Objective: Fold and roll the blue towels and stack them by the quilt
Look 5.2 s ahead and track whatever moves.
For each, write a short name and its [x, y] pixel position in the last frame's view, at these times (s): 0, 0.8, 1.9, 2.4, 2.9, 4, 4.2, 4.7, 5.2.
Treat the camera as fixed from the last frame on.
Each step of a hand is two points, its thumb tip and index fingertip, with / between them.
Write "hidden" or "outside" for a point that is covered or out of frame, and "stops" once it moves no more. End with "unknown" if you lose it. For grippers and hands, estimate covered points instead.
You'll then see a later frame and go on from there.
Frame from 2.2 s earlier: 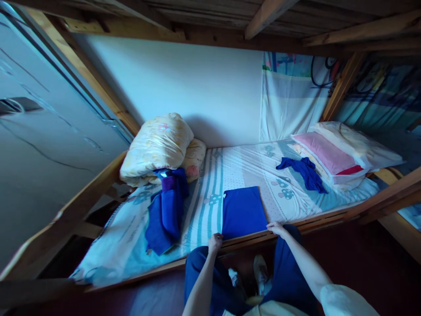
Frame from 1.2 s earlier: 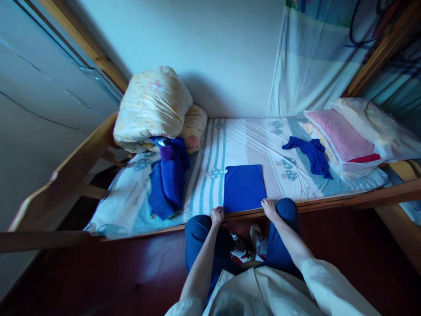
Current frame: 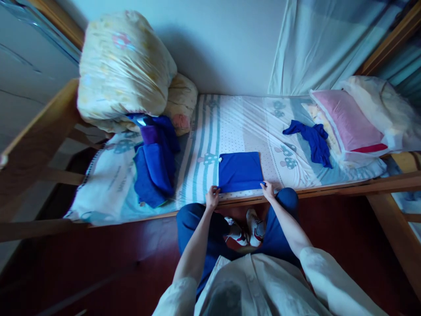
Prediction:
blue towel: [240, 172] [239, 175] [239, 174] [240, 177] [240, 181] [239, 178] stops
left hand: [218, 189]/[218, 188] [217, 191]/[218, 192] [224, 193]/[228, 186] [224, 196]/[227, 190] [221, 202]/[227, 195] [217, 189]/[217, 191] [218, 189]/[217, 191] [223, 195]/[223, 186] [223, 193]/[226, 186]
right hand: [261, 183]/[260, 182] [260, 183]/[263, 188] [259, 189]/[254, 184] [260, 190]/[256, 188] [263, 193]/[258, 192] [260, 184]/[260, 186] [260, 184]/[260, 185] [256, 189]/[254, 182] [258, 188]/[254, 182]

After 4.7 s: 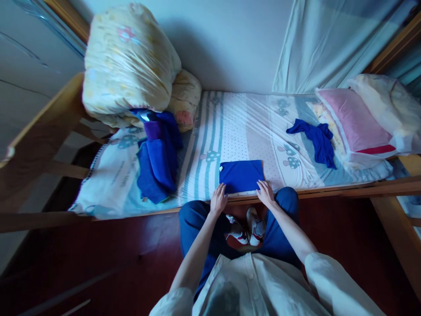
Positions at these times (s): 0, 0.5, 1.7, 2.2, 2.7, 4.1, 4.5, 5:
left hand: [225, 193]/[225, 185] [225, 191]/[228, 184] [220, 186]/[219, 183] [219, 184]/[218, 185] [220, 187]/[218, 181] [223, 188]/[226, 182] [223, 196]/[227, 188] [219, 186]/[218, 182]
right hand: [259, 188]/[256, 181] [260, 187]/[256, 181] [260, 182]/[261, 182] [260, 178]/[263, 182] [262, 181]/[262, 179] [260, 183]/[256, 177] [261, 189]/[256, 185] [260, 181]/[260, 179]

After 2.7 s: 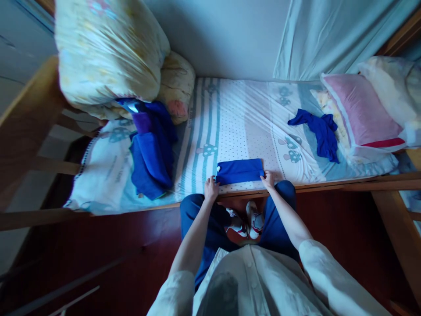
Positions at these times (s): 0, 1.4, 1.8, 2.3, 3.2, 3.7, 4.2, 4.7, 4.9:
blue towel: [240, 171] [240, 171] [240, 177] [240, 174] [239, 175] [240, 175] [241, 164] [223, 158] [204, 154]
left hand: [218, 181]/[216, 176] [221, 183]/[224, 176] [221, 191]/[225, 183] [218, 180]/[217, 176] [218, 175]/[216, 176] [223, 173]/[217, 173] [231, 163]/[228, 158] [213, 162]/[203, 147] [195, 169]/[182, 155]
right hand: [261, 175]/[262, 173] [260, 177]/[255, 171] [261, 183]/[256, 179] [259, 175]/[259, 172] [256, 172]/[260, 173] [259, 171]/[263, 168] [250, 172]/[253, 157] [210, 162]/[214, 159] [179, 160]/[187, 157]

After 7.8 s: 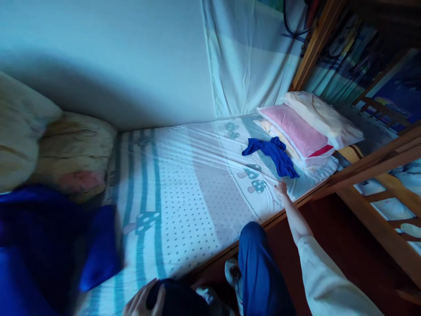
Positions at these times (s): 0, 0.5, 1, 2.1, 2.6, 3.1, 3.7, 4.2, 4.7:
blue towel: [274, 154] [273, 154] [261, 180] outside outside outside outside [212, 214] [213, 193]
right hand: [275, 186]/[274, 181] [275, 178]/[274, 176] [252, 206]/[249, 210] outside/[408, 308] outside/[406, 218] [382, 209]/[366, 204] [364, 211]/[349, 200] [303, 158]/[300, 158] [278, 181]/[275, 180]

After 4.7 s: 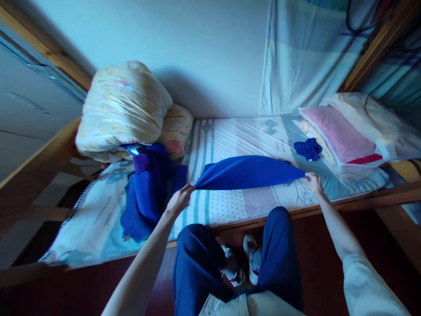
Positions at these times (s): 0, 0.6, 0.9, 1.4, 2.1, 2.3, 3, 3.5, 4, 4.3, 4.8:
blue towel: [249, 173] [248, 187] [241, 180] stops
left hand: [190, 191]/[196, 190] [192, 213]/[196, 216] [219, 201]/[219, 195] [229, 211]/[225, 200] [230, 209]/[226, 200] [230, 209]/[226, 200] [230, 209]/[227, 199] [230, 209]/[227, 199] [247, 194]/[245, 185] [238, 190]/[239, 183] [202, 196]/[202, 189]
right hand: [306, 178]/[302, 176] [289, 191]/[290, 188] [273, 187]/[271, 182] [230, 199]/[226, 193] [273, 187]/[273, 180] [281, 186]/[282, 179] [282, 179]/[288, 175] [246, 197]/[249, 188] stops

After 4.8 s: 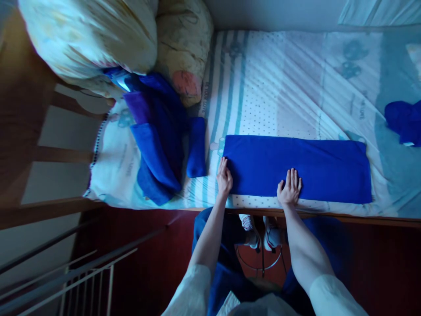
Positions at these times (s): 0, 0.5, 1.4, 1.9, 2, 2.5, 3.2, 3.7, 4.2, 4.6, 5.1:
left hand: [225, 168]/[226, 157] [299, 164]/[305, 151] [263, 170]/[264, 157] [265, 172]/[265, 159] stops
right hand: [283, 182]/[288, 169] [283, 183]/[285, 172] [283, 181]/[288, 168] [276, 176]/[280, 163] [272, 167]/[274, 155] [325, 155]/[332, 144] [351, 150]/[362, 143] [352, 174]/[362, 164] [325, 185]/[325, 181] [291, 190]/[291, 200] [292, 186]/[296, 197]

